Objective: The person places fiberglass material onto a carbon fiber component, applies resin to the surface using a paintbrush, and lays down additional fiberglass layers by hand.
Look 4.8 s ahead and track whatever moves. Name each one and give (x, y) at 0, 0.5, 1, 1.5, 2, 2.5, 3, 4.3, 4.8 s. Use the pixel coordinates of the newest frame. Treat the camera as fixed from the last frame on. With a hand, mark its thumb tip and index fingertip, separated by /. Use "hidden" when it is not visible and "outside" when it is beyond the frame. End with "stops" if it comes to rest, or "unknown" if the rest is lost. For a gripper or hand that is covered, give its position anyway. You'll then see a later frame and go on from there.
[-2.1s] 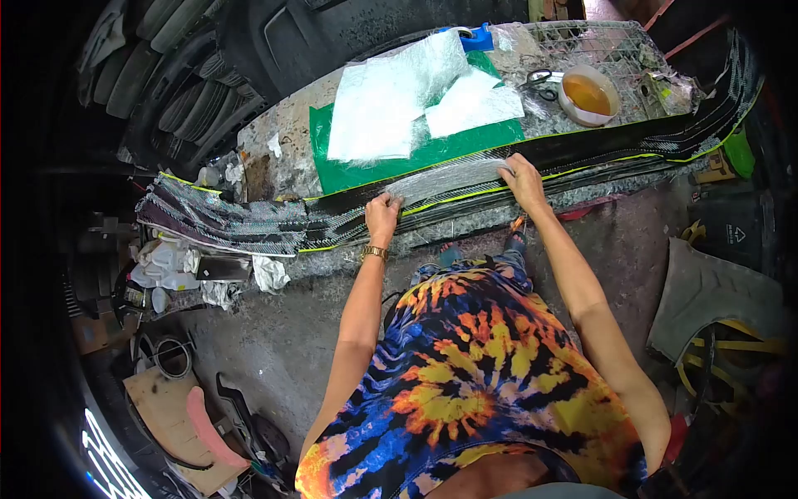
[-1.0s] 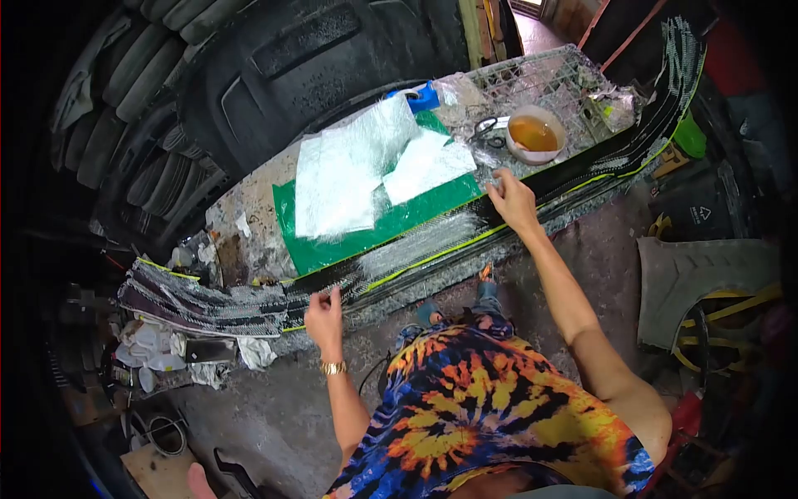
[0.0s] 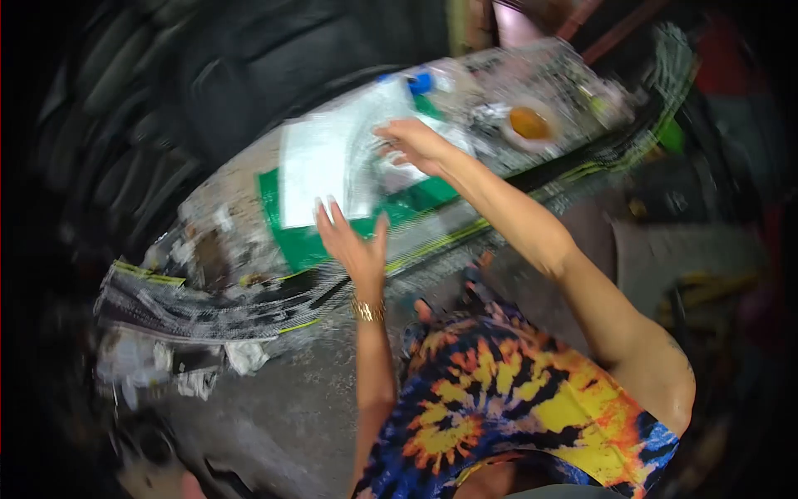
white fiberglass strip: (374, 162) (590, 166) (541, 192) (536, 187) (539, 186) (550, 182) stops
left hand: (381, 217)/(331, 199) (514, 164)/(511, 161) (464, 216)/(456, 225) (465, 214)/(456, 222) (465, 213)/(459, 222) (467, 221)/(460, 223) (453, 183)/(443, 177) (453, 136)/(444, 133) (449, 116)/(437, 128)
right hand: (378, 130)/(381, 135) (579, 159)/(577, 135) (550, 180)/(547, 182) (546, 178)/(549, 175) (545, 177)/(551, 175) (572, 173)/(575, 168) (576, 183)/(575, 181) (564, 130)/(559, 111) (466, 116)/(467, 118)

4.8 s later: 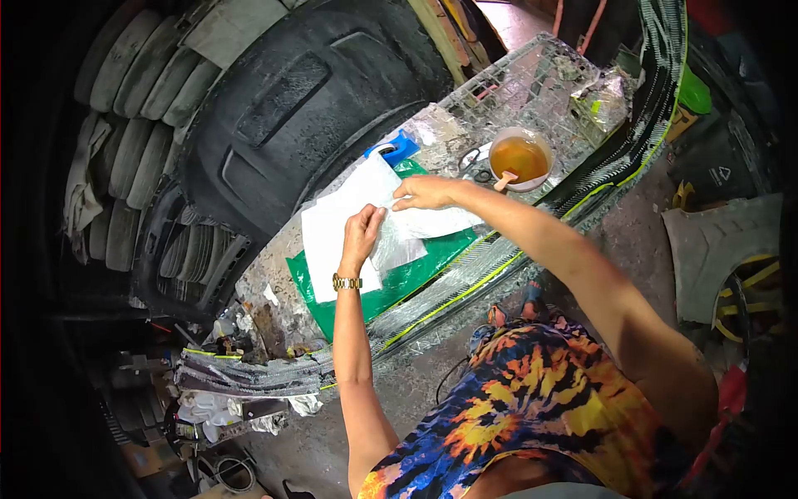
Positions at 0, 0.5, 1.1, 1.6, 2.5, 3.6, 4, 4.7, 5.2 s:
white fiberglass strip: (397, 237) (426, 205) (539, 180) (560, 193) (554, 194) (564, 188) stops
wooden-handled paintbrush: (504, 181) (504, 181) (504, 181) (504, 181) (504, 181) (524, 151) (531, 140) (531, 144) (532, 148)
left hand: (382, 210)/(376, 223) (345, 222)/(330, 213) (517, 204)/(516, 214) (544, 212)/(539, 226) (539, 213)/(532, 222) (467, 197)/(468, 203) (492, 155)/(501, 173) (487, 151)/(494, 163) (494, 151)/(499, 160)
right hand: (394, 209)/(405, 203) (446, 170)/(451, 169) (580, 157)/(567, 142) (591, 172)/(594, 166) (578, 173)/(581, 166) (492, 177)/(488, 171) (538, 128)/(534, 126) (538, 137)/(537, 138) (534, 139)/(536, 142)

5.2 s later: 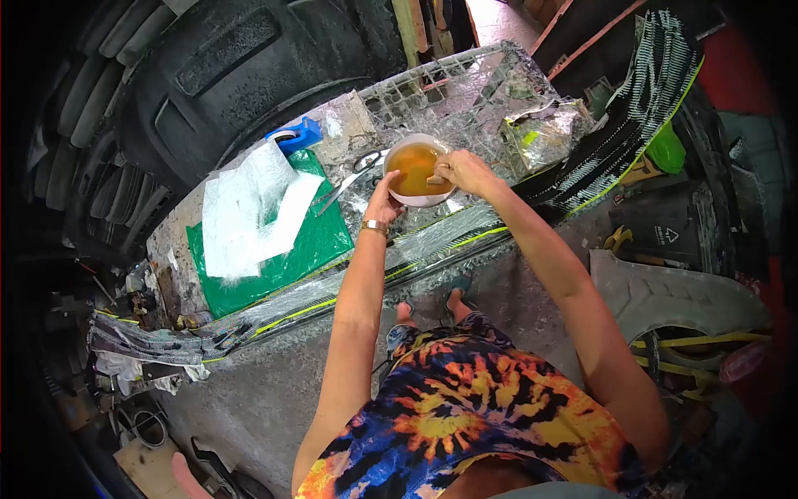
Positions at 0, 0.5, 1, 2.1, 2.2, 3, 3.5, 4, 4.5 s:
white plastic resin bowl: (419, 171) (413, 156) (397, 174) (393, 170) (394, 173) (397, 166) (388, 167) stops
wooden-handled paintbrush: (439, 176) (434, 157) (433, 190) (421, 273) (446, 268) (458, 253) (481, 249) (490, 250) (455, 253)
left hand: (396, 170)/(403, 178) (388, 164)/(389, 168) (357, 187)/(354, 183) (354, 179)/(360, 168) (356, 181)/(360, 171) (363, 174)/(366, 167) (351, 178)/(354, 167) stops
right hand: (437, 170)/(441, 173) (434, 157)/(435, 155) (430, 177)/(443, 178) (417, 289)/(426, 280) (449, 292)/(456, 280) (457, 269)/(461, 263) (481, 257)/(487, 251) (492, 260)/(494, 253) (468, 253)/(458, 255)

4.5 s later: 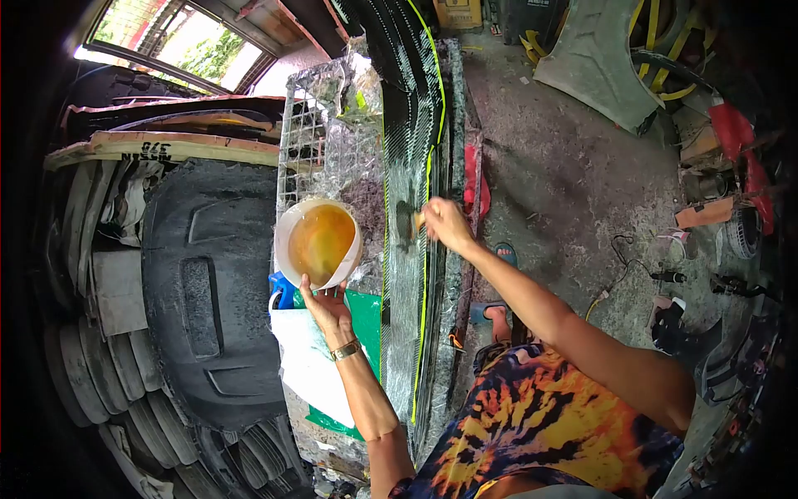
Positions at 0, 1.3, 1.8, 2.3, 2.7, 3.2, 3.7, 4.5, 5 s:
white plastic resin bowl: (318, 243) (329, 251) (323, 255) (318, 256) (322, 253) (320, 253) (317, 251) (315, 259) (314, 260)
wooden-handled paintbrush: (421, 218) (355, 237) (406, 241) (401, 240) (417, 231) (412, 163) (413, 169) (412, 187) (406, 180)
left hand: (303, 278)/(308, 270) (317, 284)/(321, 281) (311, 288)/(317, 281) (307, 292)/(311, 285) (310, 290)/(311, 283) (307, 290)/(310, 284) (304, 289)/(308, 282) (301, 296)/(309, 287) (300, 300)/(310, 288)
right hand: (425, 206)/(425, 216) (346, 224)/(355, 222) (422, 251)/(418, 242) (413, 265)/(410, 252) (426, 224)/(424, 222) (427, 153)/(429, 154) (422, 157)/(422, 155) (423, 201)/(422, 194) (417, 165)/(418, 167)

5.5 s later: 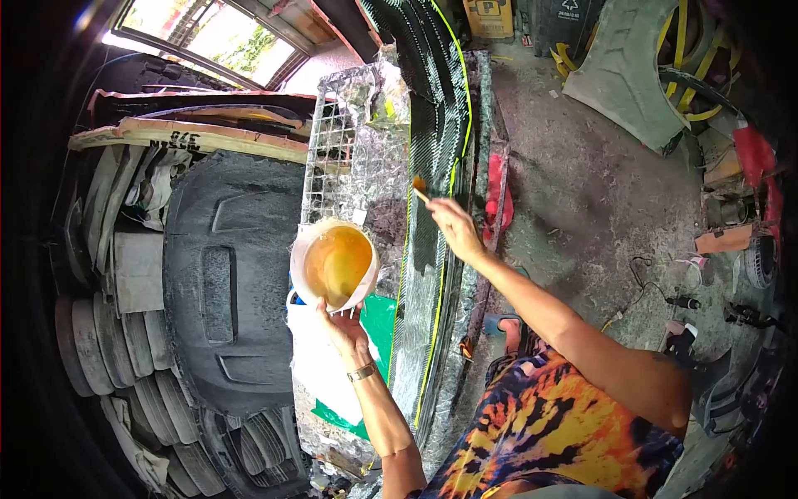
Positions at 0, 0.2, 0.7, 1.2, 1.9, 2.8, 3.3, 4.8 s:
white plastic resin bowl: (334, 264) (334, 265) (340, 269) (350, 263) (341, 261) (340, 272) (352, 269) (343, 299)
wooden-handled paintbrush: (423, 195) (429, 213) (420, 239) (388, 239) (439, 236) (418, 262) (377, 251) (435, 269)
left hand: (318, 300)/(326, 291) (319, 302)/(326, 292) (326, 307)/(331, 298) (336, 295)/(342, 292) (326, 296)/(331, 287) (326, 306)/(331, 297) (336, 301)/(340, 296) (328, 329)/(336, 321)
right hand: (433, 218)/(429, 207) (447, 232)/(441, 221) (443, 243)/(436, 232) (401, 211)/(403, 222) (452, 244)/(447, 234) (432, 282)/(428, 272) (376, 242)/(383, 242) (441, 279)/(441, 271)

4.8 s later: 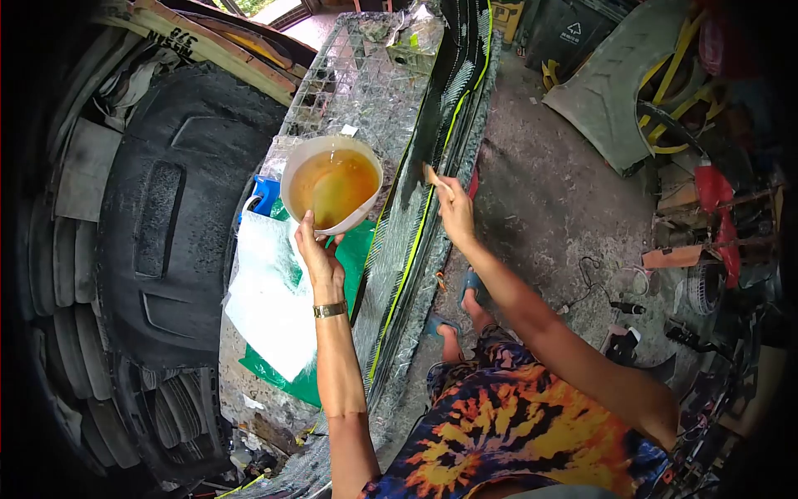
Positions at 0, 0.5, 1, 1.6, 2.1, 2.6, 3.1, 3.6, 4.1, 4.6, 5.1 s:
white plastic resin bowl: (332, 185) (325, 188) (322, 199) (344, 207) (328, 214) (324, 220) (329, 220) (328, 222) (324, 229) (336, 232) (326, 226)
wooden-handled paintbrush: (434, 178) (441, 178) (416, 242) (393, 190) (407, 224) (408, 228) (425, 205) (418, 240) (408, 262) (382, 220) (411, 244)
left hand: (307, 214)/(312, 215) (301, 219)/(303, 218) (298, 231)/(302, 232) (323, 239)/(321, 240) (308, 247)/(309, 247) (302, 254)/(307, 253) (306, 256)/(310, 254) (305, 258)/(310, 255) (303, 265)/(305, 262) (314, 266)/(314, 263) (303, 260)/(305, 256)
right hand: (440, 189)/(438, 183) (450, 186)/(447, 183) (430, 249)/(425, 244) (418, 168)/(410, 177) (419, 238)/(417, 230) (420, 240)/(418, 232) (430, 208)/(428, 207) (426, 241)/(425, 238) (425, 265)/(422, 260) (389, 209)/(386, 211) (424, 253)/(422, 247)

